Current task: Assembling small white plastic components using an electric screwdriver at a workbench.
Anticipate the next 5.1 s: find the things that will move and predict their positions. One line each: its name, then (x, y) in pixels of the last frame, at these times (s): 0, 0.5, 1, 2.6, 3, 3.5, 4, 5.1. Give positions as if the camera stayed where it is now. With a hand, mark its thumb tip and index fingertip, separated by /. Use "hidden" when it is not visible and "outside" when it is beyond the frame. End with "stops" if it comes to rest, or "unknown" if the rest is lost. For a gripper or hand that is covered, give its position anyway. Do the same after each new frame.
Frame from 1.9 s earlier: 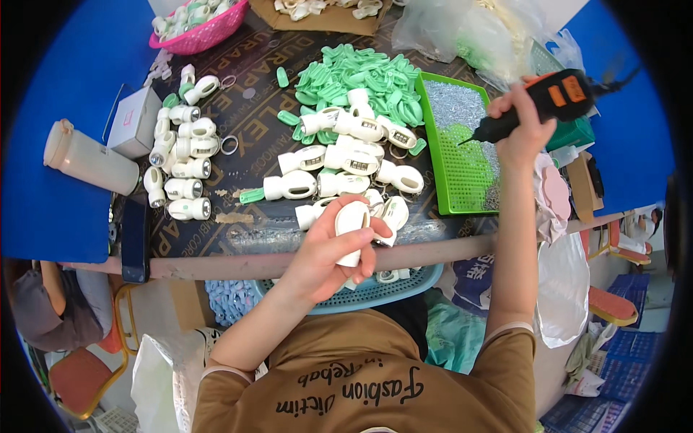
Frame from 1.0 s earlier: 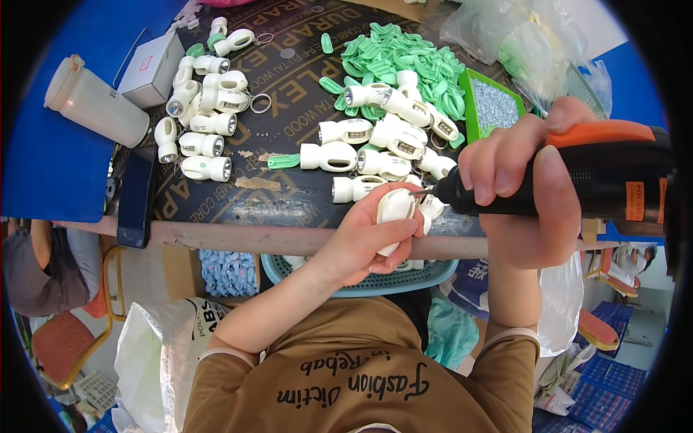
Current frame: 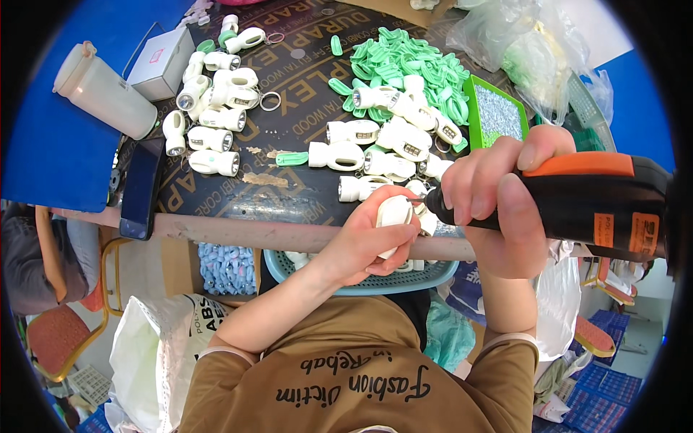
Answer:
black and orange electric screwdriver: (558, 201) (603, 251) (600, 229) (572, 146) (572, 220) (553, 215) (545, 229) (543, 265)
white keychain flashlight: (393, 221) (383, 123) (359, 110) stops
white keychain flashlight: (246, 39) (246, 39) hidden (385, 227) (392, 223) (393, 226) (392, 226) (384, 228)
left hand: (413, 229)/(414, 199) (401, 141)/(393, 109) (261, 35)/(263, 27) (410, 231)/(415, 206) (416, 233)/(422, 209) (417, 235)/(422, 208) (415, 232)/(419, 213) (411, 237)/(416, 215)
right hand: (510, 184)/(529, 142) (625, 255)/(628, 219) (600, 211)/(604, 191) (560, 125)/(565, 124) (611, 219)/(606, 160) (574, 210)/(573, 155) (542, 233)/(555, 173) (523, 267)/(550, 223)

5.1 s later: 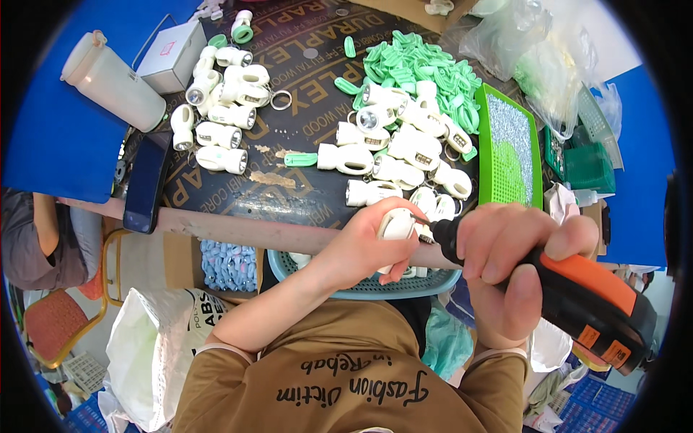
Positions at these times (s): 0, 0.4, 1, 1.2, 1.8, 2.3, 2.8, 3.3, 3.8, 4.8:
black and orange electric screwdriver: (552, 284) (602, 281) (605, 217) (592, 181) (582, 162) (587, 165) (572, 248) (559, 240) (541, 263) (594, 283)
white keychain flashlight: (394, 234) (407, 189) (421, 129) stops
white keychain flashlight: (247, 75) (247, 75) (247, 75) (256, 73) (319, 46) (401, 226) (395, 226) (398, 229) (396, 229) (410, 229)
left hand: (420, 244)/(427, 223) (434, 187)/(447, 161) (249, 68)/(272, 53) (247, 78)/(274, 65) (322, 67)/(333, 46) (420, 231)/(419, 200) (417, 239)/(427, 208) (418, 241)/(426, 211) (416, 239)/(423, 210) (424, 241)/(429, 207)
right hand: (534, 285)/(562, 242) (619, 282)/(627, 252) (609, 209)/(612, 182) (586, 161)/(590, 154) (566, 141)/(572, 138) (578, 145)/(583, 142) (609, 267)/(615, 215) (585, 249)/(588, 189) (534, 270)/(558, 215) (618, 303)/(630, 233)

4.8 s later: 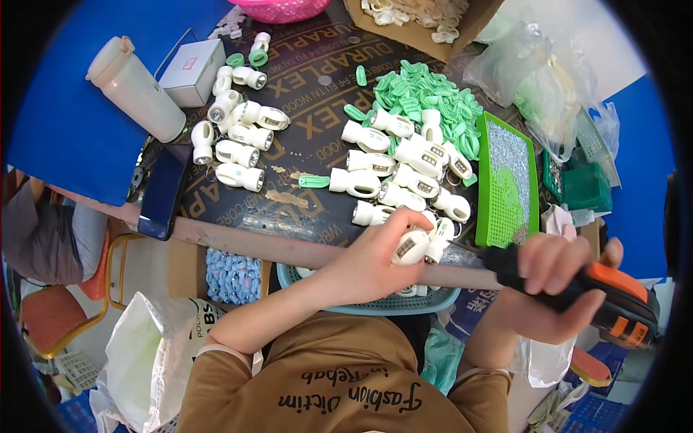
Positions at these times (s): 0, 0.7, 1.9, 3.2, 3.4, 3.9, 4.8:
black and orange electric screwdriver: (576, 289) (596, 256) (575, 187) (542, 231) (538, 240) (532, 262) (584, 289)
white keychain flashlight: (409, 247) (369, 132) stops
white keychain flashlight: (249, 77) (252, 76) (412, 234) (411, 243) (410, 243) (408, 242) hidden
left hand: (422, 258)/(427, 227) (237, 75)/(259, 64) (409, 254)/(431, 211) (431, 248)/(435, 225) (430, 248)/(431, 228) (425, 247)/(428, 228) (441, 149)/(443, 126)
right hand: (600, 304)/(610, 242) (602, 236)/(602, 226) (565, 164)/(565, 167) (610, 319)/(558, 184) (597, 321)/(539, 175) (572, 364)/(534, 215) (616, 333)/(605, 257)

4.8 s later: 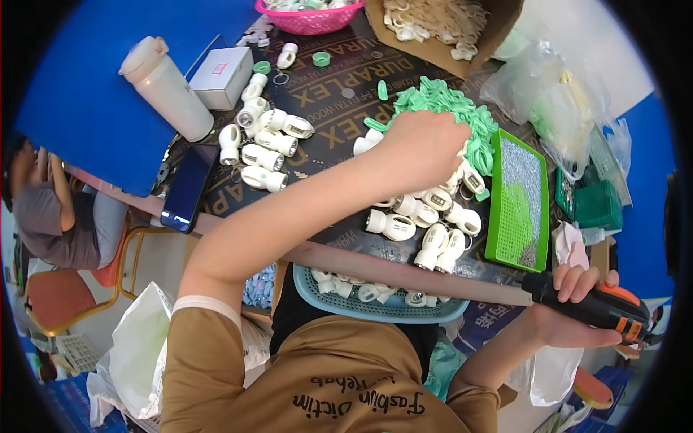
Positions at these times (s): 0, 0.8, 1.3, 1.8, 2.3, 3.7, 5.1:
black and orange electric screwdriver: (587, 302) (599, 277) (595, 266) (589, 228) (585, 209) (541, 235) (546, 274)
white keychain flashlight: (287, 55) (297, 41) (419, 160) (428, 238) (418, 245) (418, 254) (418, 256)
left hand: (456, 164)/(458, 142) (312, 35)/(305, 29) (390, 147)/(427, 150) (408, 218)/(435, 235) (432, 253)/(435, 236) (434, 265)/(442, 236) (435, 271)/(442, 244)
right hand: (616, 346)/(609, 271) (624, 310)/(610, 247) (623, 295)/(606, 236) (609, 248)/(588, 200) (606, 218)/(583, 188) (612, 310)/(559, 190) (582, 351)/(556, 225)

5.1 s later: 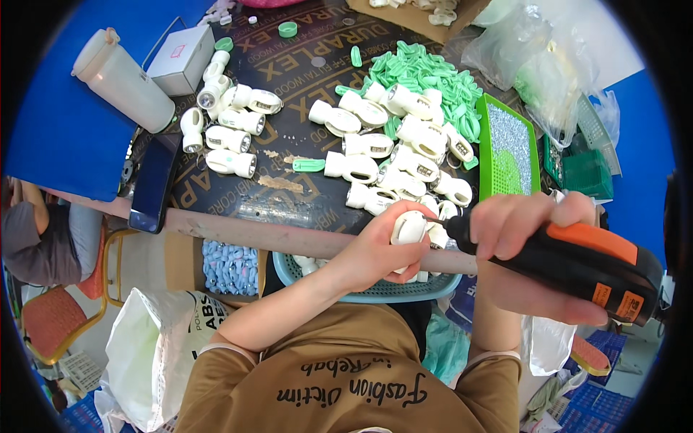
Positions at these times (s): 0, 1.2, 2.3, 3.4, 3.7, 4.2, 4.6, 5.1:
black and orange electric screwdriver: (558, 255) (588, 265) (576, 167) (550, 183) (546, 198) (540, 209) (568, 238) (585, 275)
white keychain flashlight: (407, 234) (368, 127) stops
white keychain flashlight: (259, 101) (277, 90) (411, 229) (413, 229) (412, 233) (410, 235) (409, 240) (407, 232)
left hand: (427, 249)/(432, 219) (276, 98)/(285, 79) (430, 235)/(434, 207) (434, 239)/(438, 211) (433, 239)/(435, 215) (431, 244)/(434, 219) (415, 207)/(436, 222) (418, 226)/(431, 208)
right hand: (595, 339)/(569, 202) (614, 307)/(599, 233) (601, 175)/(572, 145) (645, 251)/(559, 114) (632, 291)/(542, 135) (614, 308)/(530, 165) (617, 329)/(603, 195) (618, 340)/(616, 249)

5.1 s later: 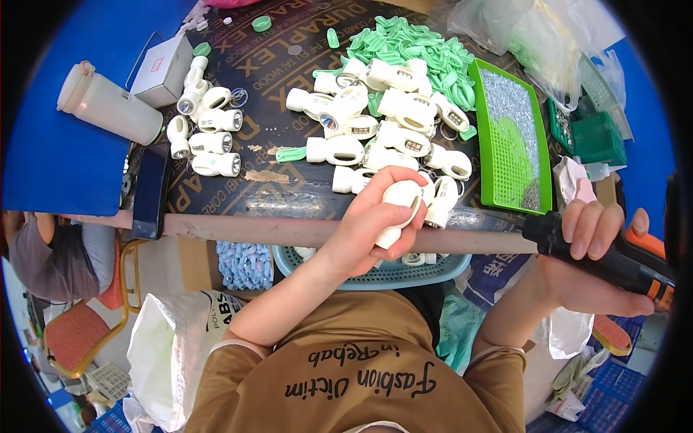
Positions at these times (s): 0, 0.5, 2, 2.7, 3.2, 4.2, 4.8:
black and orange electric screwdriver: (601, 251) (590, 247) (602, 232) (591, 147) (589, 145) (556, 157) (542, 157)
white keychain flashlight: (398, 212) (398, 219) (354, 130) stops
white keychain flashlight: (220, 120) (220, 120) (228, 119) (386, 183) (424, 192) (396, 201) (396, 200)
left hand: (407, 205)/(423, 184) (409, 193)/(423, 194) (221, 124)/(236, 103) (366, 171)/(362, 166) (412, 196)/(428, 172) (414, 213)/(425, 182) (415, 218)/(425, 185)
right hand: (638, 329)/(634, 220) (630, 316)/(616, 211) (636, 280)/(614, 194) (621, 161)/(588, 122) (618, 157)/(584, 120) (665, 257)/(593, 66) (654, 309)/(535, 59)

